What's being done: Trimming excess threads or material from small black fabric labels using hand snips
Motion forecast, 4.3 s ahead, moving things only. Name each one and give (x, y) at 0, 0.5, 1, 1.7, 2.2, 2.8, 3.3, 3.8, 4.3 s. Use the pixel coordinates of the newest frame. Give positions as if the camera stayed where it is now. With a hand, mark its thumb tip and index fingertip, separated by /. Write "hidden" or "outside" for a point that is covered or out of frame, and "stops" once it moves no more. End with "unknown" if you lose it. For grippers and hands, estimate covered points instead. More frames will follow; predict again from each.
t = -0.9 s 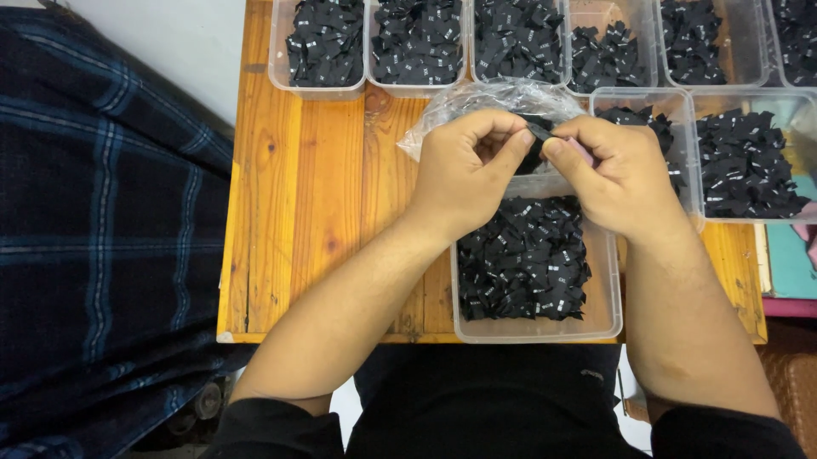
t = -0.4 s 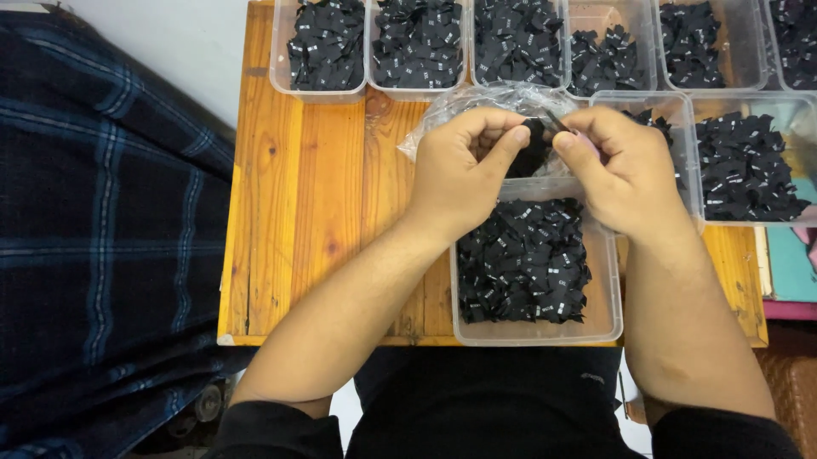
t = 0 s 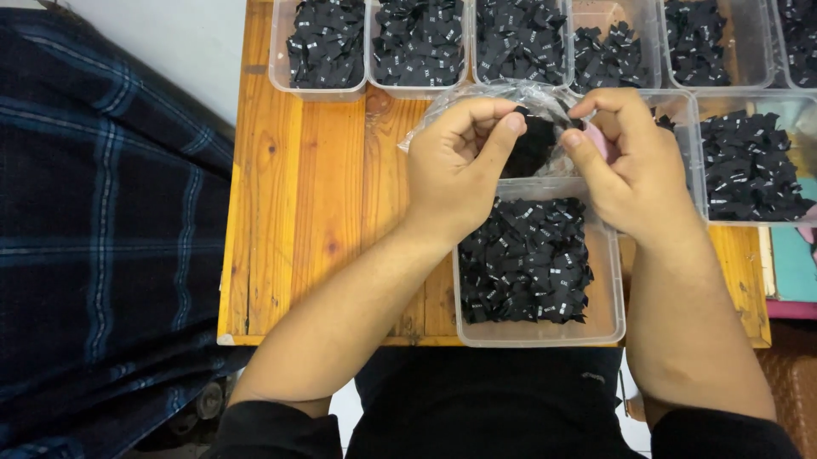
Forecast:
small black fabric label: (521, 112) (521, 113) (527, 120) (547, 140) (542, 136) (538, 138) (546, 141) (552, 155) (551, 151)
pink-handled thread snips: (588, 135) (584, 137) (589, 133) (589, 141) (594, 146) (593, 156) (603, 157) stops
left hand: (516, 120)/(520, 113) (519, 127)/(521, 98) (523, 132)/(527, 111) (545, 154)/(548, 130) (535, 148)/(547, 121) (536, 140)/(537, 132) (545, 151)/(543, 139) (544, 159)/(554, 151) (544, 157)/(549, 155)
right hand: (570, 136)/(579, 114) (567, 139)/(554, 110) (581, 137)/(571, 117) (571, 142)/(564, 118) (573, 149)/(565, 120) (549, 160)/(561, 145) (561, 151)/(565, 141) (557, 157)/(560, 153) (562, 153)/(563, 153)

